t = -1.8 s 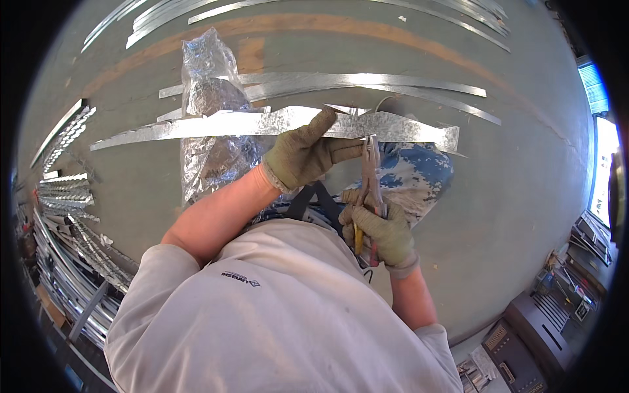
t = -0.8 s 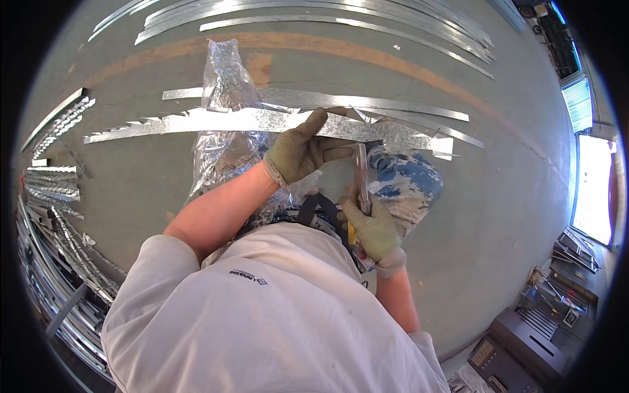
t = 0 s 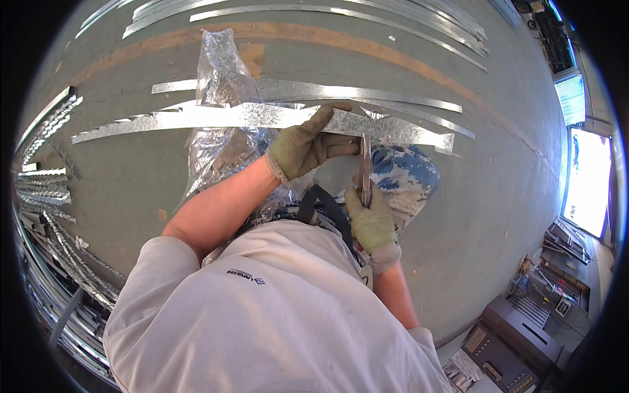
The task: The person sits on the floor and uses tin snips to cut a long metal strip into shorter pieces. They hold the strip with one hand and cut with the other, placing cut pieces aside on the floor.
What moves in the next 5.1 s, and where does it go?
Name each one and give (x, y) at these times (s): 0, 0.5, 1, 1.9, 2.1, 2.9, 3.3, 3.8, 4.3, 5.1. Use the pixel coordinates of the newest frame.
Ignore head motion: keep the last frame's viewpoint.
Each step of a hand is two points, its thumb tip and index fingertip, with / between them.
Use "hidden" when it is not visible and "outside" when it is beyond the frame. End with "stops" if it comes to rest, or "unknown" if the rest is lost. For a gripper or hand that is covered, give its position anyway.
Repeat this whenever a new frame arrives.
long barbed galvanized metal strip: (260, 115) (262, 115) (281, 110) (286, 104) (302, 96) (275, 98) (276, 98) (277, 99) (282, 100) (286, 100)
pliers with red and yellow handles: (366, 185) (363, 185) (361, 179) (376, 179) (414, 177) (370, 170) (371, 170) (370, 166) (368, 164) (356, 166)
left hand: (322, 107)/(350, 107) (314, 105)/(342, 105) (312, 101)/(339, 100) (262, 96)/(285, 83) (282, 81)/(311, 79) (313, 85)/(337, 84) (312, 86)/(336, 85) (312, 88)/(334, 86) (310, 91)/(332, 85) (305, 91)/(329, 86)
right hand: (349, 191)/(355, 183) (342, 192)/(342, 188) (353, 194)/(337, 186) (383, 195)/(347, 177) (419, 195)/(382, 170) (352, 178)/(353, 169) (351, 174)/(356, 166) (353, 170)/(357, 164) (348, 172)/(347, 164) (352, 178)/(331, 158)

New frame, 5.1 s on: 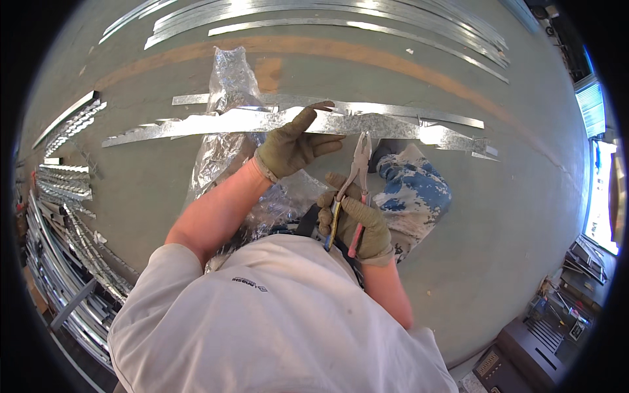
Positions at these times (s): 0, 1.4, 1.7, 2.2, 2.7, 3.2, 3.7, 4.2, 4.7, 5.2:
long barbed galvanized metal strip: (287, 119) (270, 118) (268, 120) (271, 119) (272, 121) (277, 120) (301, 120) (291, 111) (302, 110) (286, 111)
pliers with red and yellow handles: (355, 187) (355, 190) (358, 186) (355, 183) (350, 184) (342, 185) (342, 184) (352, 186) (391, 197) (358, 185)
left hand: (304, 111)/(330, 104) (304, 107)/(332, 103) (306, 108)/(335, 103) (306, 108)/(335, 104) (297, 102)/(330, 105) (291, 102)/(325, 103) (291, 103)/(326, 104) (287, 108)/(314, 94) (290, 97)/(313, 86) (295, 100)/(316, 87)
right hand: (349, 199)/(331, 178) (340, 200)/(338, 195) (339, 194)/(346, 192) (334, 189)/(341, 199) (328, 188)/(330, 195) (327, 199)/(320, 193) (346, 199)/(315, 193) (354, 201)/(322, 189) (384, 204)/(367, 190) (339, 192)/(343, 192)

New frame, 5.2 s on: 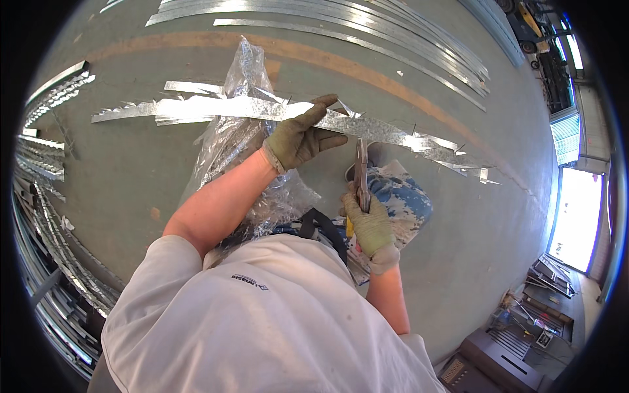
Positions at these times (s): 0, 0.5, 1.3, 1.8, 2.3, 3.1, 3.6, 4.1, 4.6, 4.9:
long barbed galvanized metal strip: (305, 114) (302, 114) (319, 119) (326, 122) (320, 119) (297, 114) (296, 115) (317, 119) (324, 118) (330, 116)
pliers with red and yellow handles: (361, 191) (361, 188) (357, 185) (352, 186) (352, 187) (343, 184) (339, 182) (333, 185) (343, 178) (349, 182)
left hand: (317, 106)/(335, 97) (316, 105)/(335, 97) (311, 107)/(330, 98) (305, 108)/(323, 96) (306, 103)/(328, 98) (309, 102)/(334, 99) (308, 101)/(333, 98) (299, 98)/(327, 99) (304, 98)/(329, 96) (312, 109)/(328, 98)
right hand: (345, 195)/(344, 196) (344, 195)/(348, 197) (336, 193)/(336, 187) (344, 207)/(322, 193) (345, 196)/(328, 185) (324, 190)/(331, 190) (319, 185)/(320, 184) (319, 195)/(310, 187) (346, 195)/(310, 182) (348, 198)/(316, 182)

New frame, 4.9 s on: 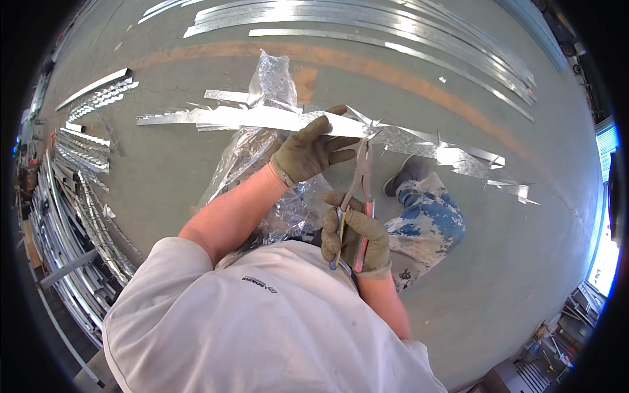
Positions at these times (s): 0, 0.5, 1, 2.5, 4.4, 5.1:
pliers with red and yellow handles: (359, 196) (422, 211) (372, 203) (376, 195) (357, 196) (359, 202)
left hand: (324, 119)/(345, 107) (321, 104)/(346, 99) (329, 114)/(349, 105) (331, 116)/(345, 105) (324, 123)/(334, 105) (302, 101)/(332, 100)
right hand: (354, 214)/(326, 194) (417, 225)/(394, 202) (352, 212)/(356, 205) (356, 199)/(363, 196) (348, 209)/(328, 199) (343, 210)/(344, 200)

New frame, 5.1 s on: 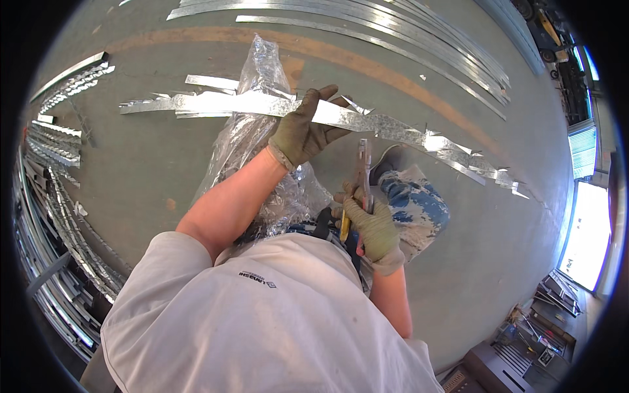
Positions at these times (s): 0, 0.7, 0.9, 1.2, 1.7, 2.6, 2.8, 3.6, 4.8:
long barbed galvanized metal strip: (339, 116) (335, 115) (333, 115) (333, 114) (334, 114) (344, 117) (347, 118) (367, 128) (356, 120)
pliers with red and yellow handles: (361, 191) (358, 183) (356, 181) (356, 181) (351, 179) (352, 180) (355, 184) (406, 201) (351, 190)
left hand: (308, 90)/(336, 90) (312, 91)/(338, 90) (312, 91)/(338, 90) (312, 92)/(337, 89) (312, 92)/(335, 90) (315, 97)/(338, 92) (315, 95)/(338, 89) (343, 110)/(359, 104) (328, 102)/(340, 101)
right hand: (347, 198)/(344, 188) (339, 188)/(345, 185) (338, 186)/(341, 187) (337, 186)/(344, 186) (331, 185)/(334, 181) (350, 196)/(321, 179) (350, 198)/(323, 179) (404, 208)/(385, 189) (336, 198)/(331, 189)

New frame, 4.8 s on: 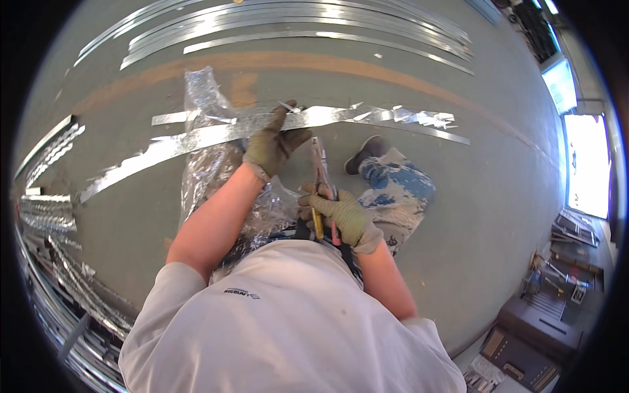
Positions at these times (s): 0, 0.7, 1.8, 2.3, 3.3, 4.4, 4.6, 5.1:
long barbed galvanized metal strip: (310, 118) (296, 122) (298, 123) (295, 123) (282, 119) (280, 120) (281, 120) (288, 117)
pliers with red and yellow handles: (323, 187) (323, 174) (325, 174) (320, 176) (312, 173) (305, 171) stops
left hand: (277, 109)/(290, 104) (277, 113)/(292, 107) (274, 115)/(288, 105) (272, 112)/(288, 103) (260, 105)/(281, 100) (259, 106)/(280, 102) (247, 105)/(273, 102) (245, 105)/(271, 100)
right hand: (310, 199)/(304, 191) (308, 184)/(309, 185) (313, 188)/(307, 187) (319, 184)/(299, 188) (297, 183)/(302, 187) (290, 179)/(296, 177) (294, 178)/(299, 176) (300, 181)/(287, 179)

